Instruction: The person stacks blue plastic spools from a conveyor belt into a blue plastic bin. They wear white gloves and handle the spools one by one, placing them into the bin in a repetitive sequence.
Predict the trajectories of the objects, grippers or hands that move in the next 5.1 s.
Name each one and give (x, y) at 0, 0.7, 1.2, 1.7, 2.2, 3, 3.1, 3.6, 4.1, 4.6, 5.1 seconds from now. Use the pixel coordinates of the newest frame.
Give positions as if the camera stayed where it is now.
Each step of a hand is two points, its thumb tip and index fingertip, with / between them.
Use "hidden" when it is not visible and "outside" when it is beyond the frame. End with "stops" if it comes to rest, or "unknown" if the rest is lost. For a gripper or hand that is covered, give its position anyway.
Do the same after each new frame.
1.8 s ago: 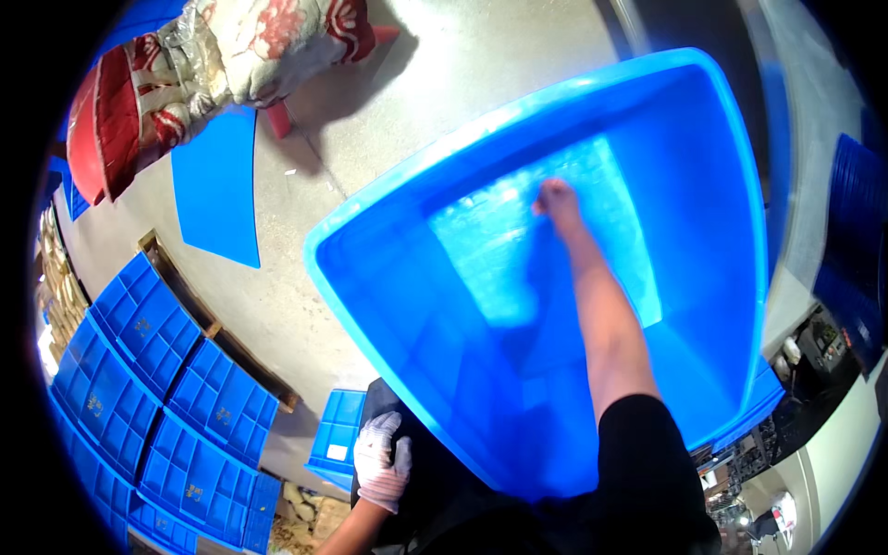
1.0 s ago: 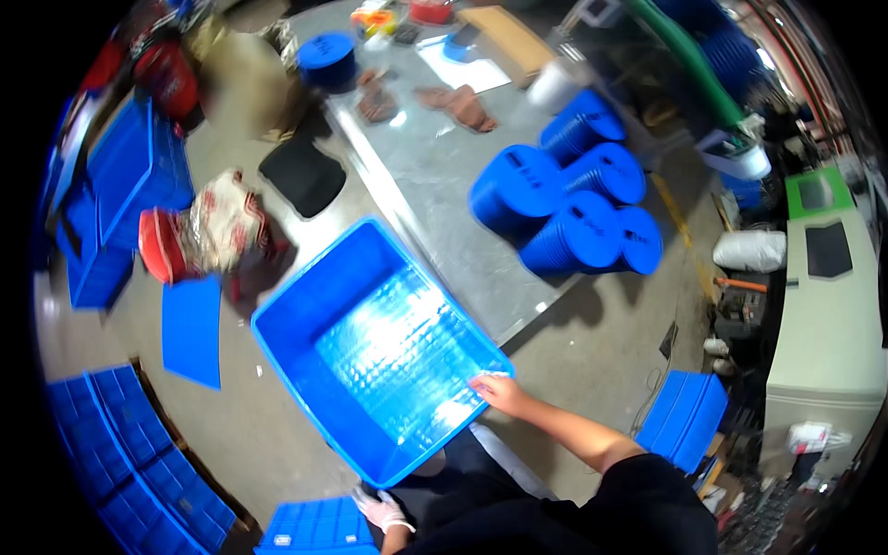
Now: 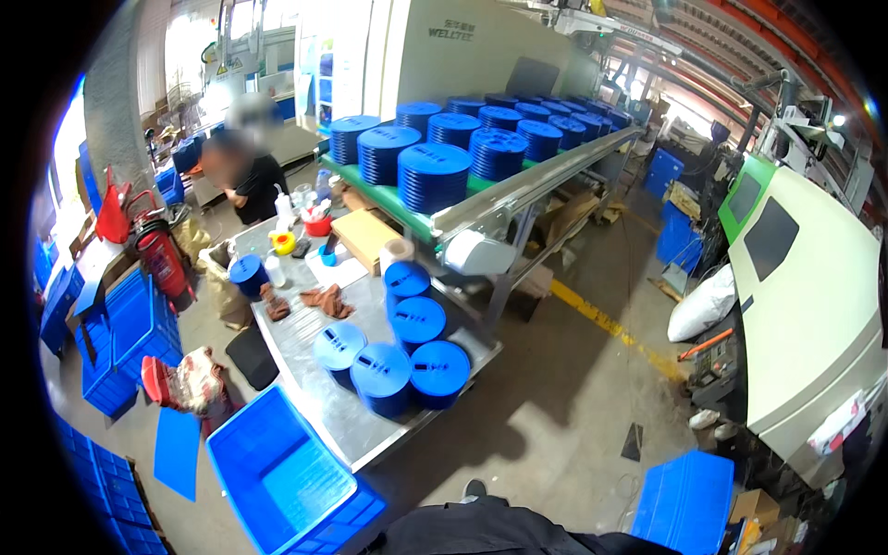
stack of blue spools with spoked top: (498, 153) (498, 153) (498, 153) (487, 156) (501, 96) (432, 139) (424, 143) (406, 132) (263, 203) (291, 297) (320, 322)
stack of blue spools: (434, 176) (434, 176) (434, 176) (434, 176) (434, 176) (446, 191) (438, 203) (416, 184) (276, 258) (290, 335) (316, 360)
left hand: (352, 523)/(351, 521) (503, 274)/(506, 276) (486, 154)/(481, 159) (460, 140)/(469, 143) (467, 80)/(461, 82) (396, 154)/(406, 151) (392, 164)/(401, 161) (360, 134)/(368, 140) (224, 223)/(233, 224) (258, 325)/(267, 324) (286, 348)/(297, 344)
right hand: (514, 518)/(517, 516) (519, 341)/(512, 344) (549, 127)/(537, 135) (509, 136)/(495, 148) (522, 86)/(501, 84) (464, 135)/(442, 160) (464, 137)/(438, 163) (425, 122)/(394, 145) (285, 194)/(268, 216) (306, 282)/(295, 293) (327, 316)/(323, 317)

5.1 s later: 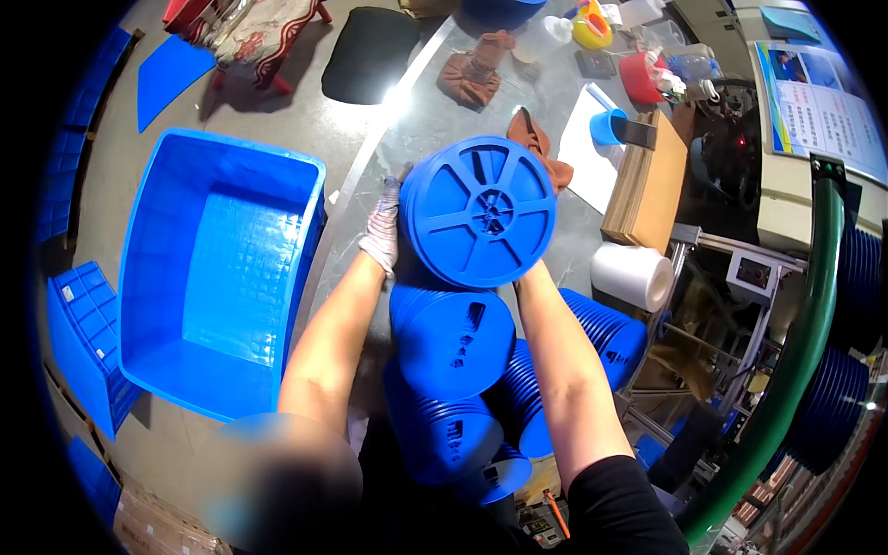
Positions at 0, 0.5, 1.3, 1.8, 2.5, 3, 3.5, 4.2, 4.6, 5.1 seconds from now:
stack of blue spools: (408, 215) hidden hidden hidden hidden hidden hidden (429, 197) hidden hidden
stack of flat-topped blue spools: (827, 399) (827, 399) (825, 393) (845, 415) (837, 388) hidden outside (344, 282) (346, 274) (372, 322)
stack of flat-topped blue spools: (752, 210) (752, 210) (752, 210) (752, 210) (792, 404) (793, 519) hidden hidden hidden hidden
left hand: (386, 177)/(415, 170) (412, 145)/(351, 109) (875, 344)/(852, 319) unknown
right hand: (501, 208)/(493, 189) (731, 178)/(686, 148) (841, 378)/(841, 342) (855, 428)/(864, 411) (824, 412)/(823, 384) unknown

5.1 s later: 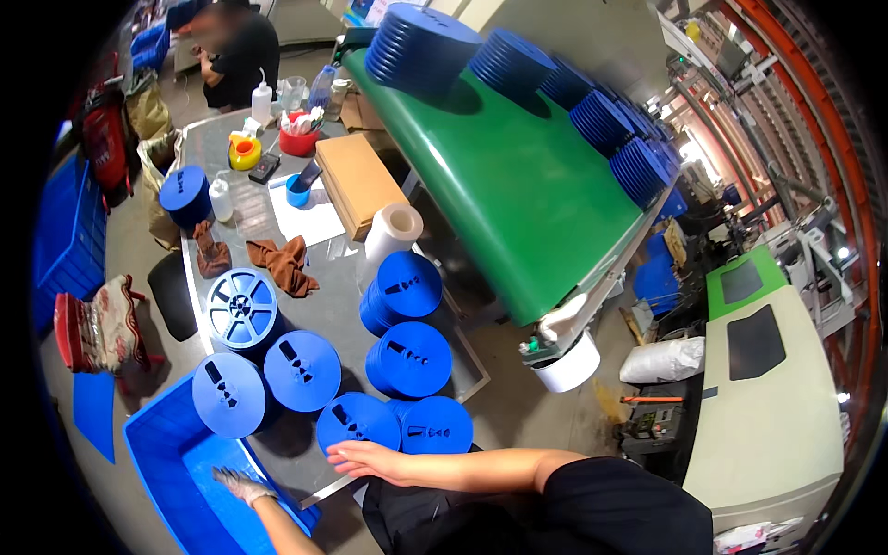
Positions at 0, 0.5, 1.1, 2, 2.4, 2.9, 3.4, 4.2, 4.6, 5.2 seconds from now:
stack of flat-topped blue spools: (420, 51) (420, 51) (420, 51) outside (512, 21) (503, 23) (554, 18) outside (332, 525) (297, 470)
stack of flat-topped blue spools: (512, 64) (512, 64) (512, 64) (512, 64) (512, 64) (390, 94) (402, 82) outside hidden hidden
left hand: (217, 474)/(212, 467) (286, 535)/(268, 533) (307, 95)/(287, 108) outside outside (481, 20)/(473, 37) (513, 33)/(534, 8) outside (317, 534)/(309, 523) (263, 483)/(274, 463)
right hand: (340, 448)/(329, 451) (563, 437)/(519, 434) (577, 87)/(530, 89) outside (580, 21)/(545, 14) (543, 42)/(505, 43) (588, 30)/(530, 33) (382, 533)/(343, 541) (339, 467)/(319, 472) (324, 435)/(309, 434)

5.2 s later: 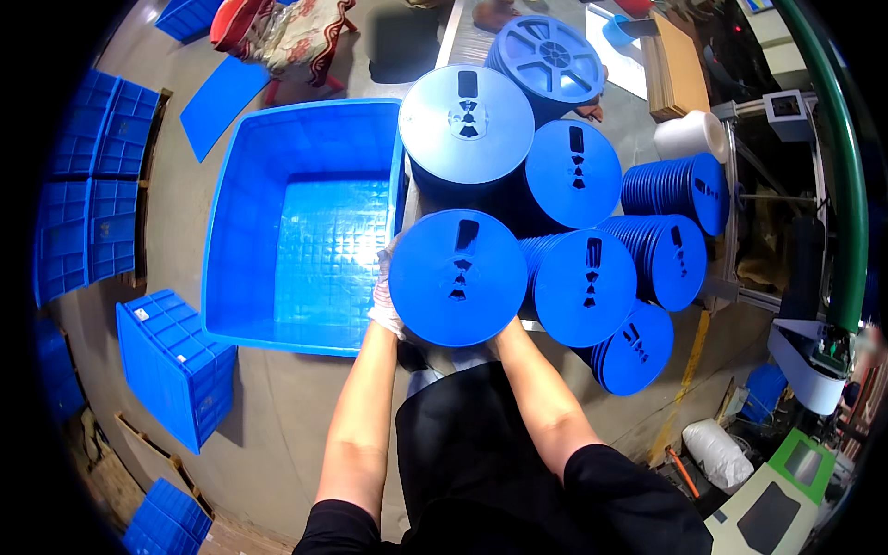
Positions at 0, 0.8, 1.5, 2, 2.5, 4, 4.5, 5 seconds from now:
black seat cushion: (405, 44) (405, 44) (405, 44) (405, 44) (405, 44) outside (329, 9) (329, 9)
small red chair with floral padding: (282, 35) (282, 35) (282, 35) (282, 35) (282, 35) (290, 1) (287, 20) (286, 6)
left hand: (389, 263)/(416, 251) (267, 478)/(278, 477) (160, 376)/(171, 377) (114, 230)/(120, 239) (191, 43)/(197, 48) outside (148, 112)/(155, 115) (175, 50)/(180, 53)
right hand: (499, 263)/(478, 250) (380, 388)/(400, 369) (243, 250)/(264, 245) (159, 134)/(175, 125) (290, 84)/(296, 93) outside (277, 27)/(300, 24) (244, 27)/(259, 32)

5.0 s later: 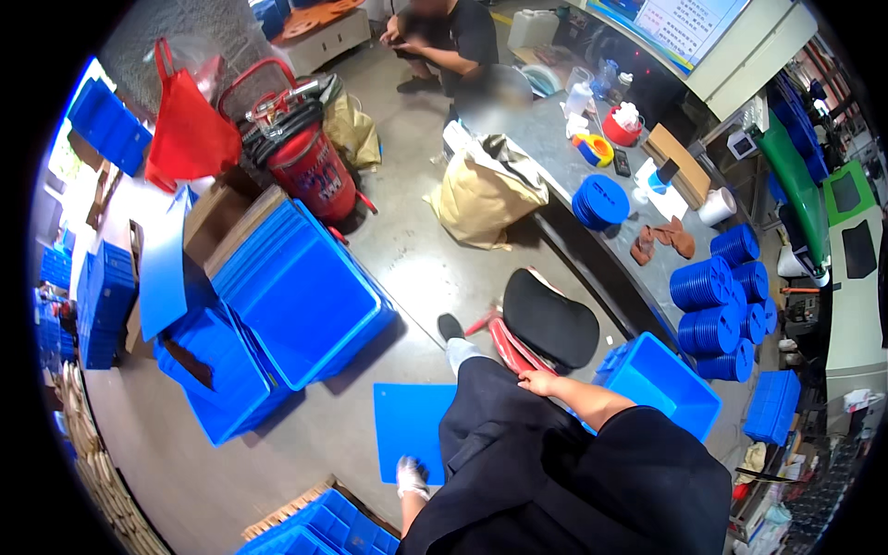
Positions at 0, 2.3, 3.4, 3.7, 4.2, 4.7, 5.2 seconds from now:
stack of large blue reels: hidden outside (252, 1) (263, 10) (262, 11) (235, 8) (196, 43)
left hand: (414, 458)/(405, 453) (336, 63)/(334, 68) (249, 84)/(251, 91) (228, 89)/(229, 97) (203, 88)/(204, 95) (180, 108)/(181, 114) (177, 101)/(178, 105)
right hand: (518, 387)/(520, 377) (420, 66)/(418, 69) (274, 21)/(277, 23) (282, 28)/(281, 32) (270, 33)/(274, 32) (241, 23)/(245, 21) (206, 41)/(208, 44)

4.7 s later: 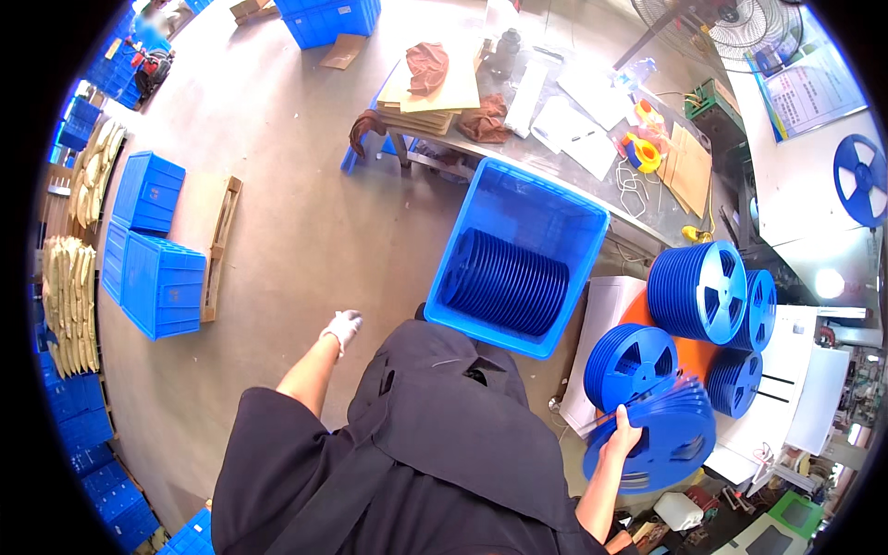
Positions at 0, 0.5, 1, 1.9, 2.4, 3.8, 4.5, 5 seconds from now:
stack of large blue reels: (655, 437) (528, 274) (487, 257) (483, 288) (452, 350) (509, 387) (511, 407) (501, 404)
brown wiping cloth: (426, 67) (426, 67) (429, 62) (346, 196) (460, 348) (416, 230) (394, 278) (389, 285)
single large blue reel: hidden hidden hidden (483, 271) (453, 340) (517, 231) (488, 278) (450, 251)
left hand: (359, 321)/(357, 315) (369, 228)/(369, 226) (433, 84)/(426, 77) (341, 209)/(349, 209) (419, 372)/(432, 368) (437, 211)/(448, 217) (413, 259)/(422, 264) (402, 259)/(406, 257)
right hand: (619, 408)/(629, 400) (548, 327)/(544, 316) (492, 267)/(489, 272) (498, 367)/(497, 352) (452, 459)/(455, 435) (538, 444)/(538, 427) (531, 453)/(532, 436) (525, 456)/(526, 439)

